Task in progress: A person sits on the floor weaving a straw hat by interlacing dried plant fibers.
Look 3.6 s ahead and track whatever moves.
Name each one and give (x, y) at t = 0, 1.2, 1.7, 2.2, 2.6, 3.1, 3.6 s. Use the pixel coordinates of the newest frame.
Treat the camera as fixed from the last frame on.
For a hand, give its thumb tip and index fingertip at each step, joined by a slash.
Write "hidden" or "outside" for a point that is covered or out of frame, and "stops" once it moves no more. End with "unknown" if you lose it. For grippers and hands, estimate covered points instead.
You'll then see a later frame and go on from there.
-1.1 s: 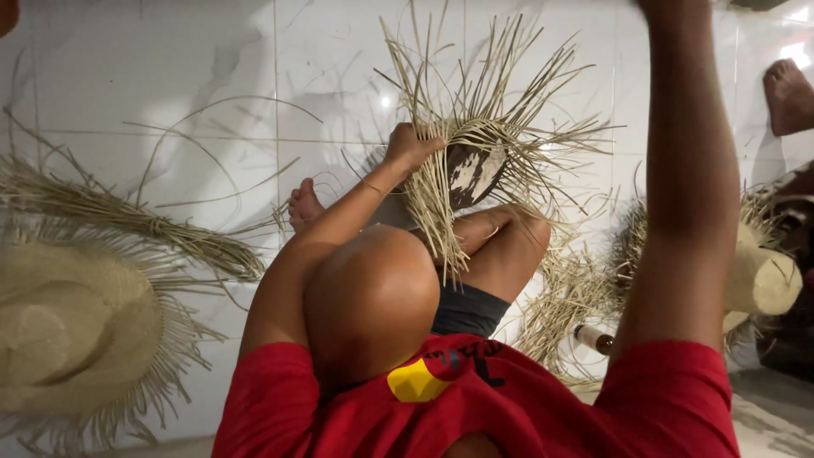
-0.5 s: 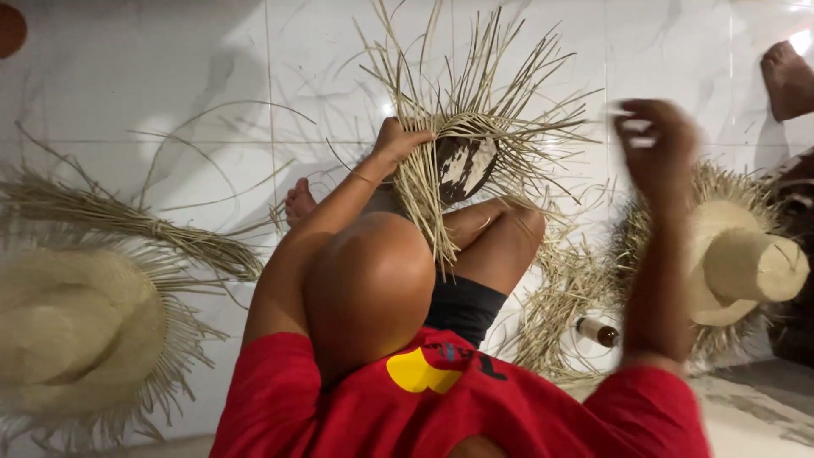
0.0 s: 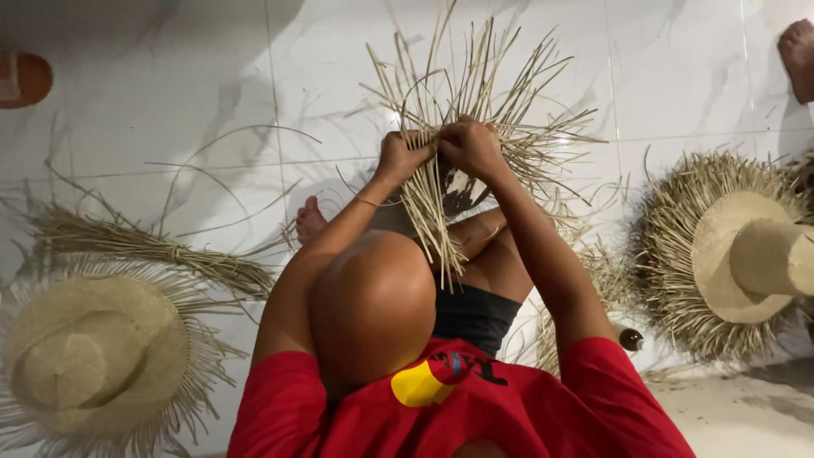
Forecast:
partly woven straw hat on a dark form: (458, 146) (441, 147) (437, 143) (442, 137) (433, 133) stops
left hand: (436, 144)/(426, 149) (387, 154)/(381, 151) (384, 148)/(380, 144) (379, 144)/(375, 139) stops
right hand: (439, 146)/(440, 143) (430, 121)/(427, 118) (420, 109)/(425, 113) outside (456, 108)/(463, 88) (400, 151)/(385, 131) (385, 131)/(398, 129)

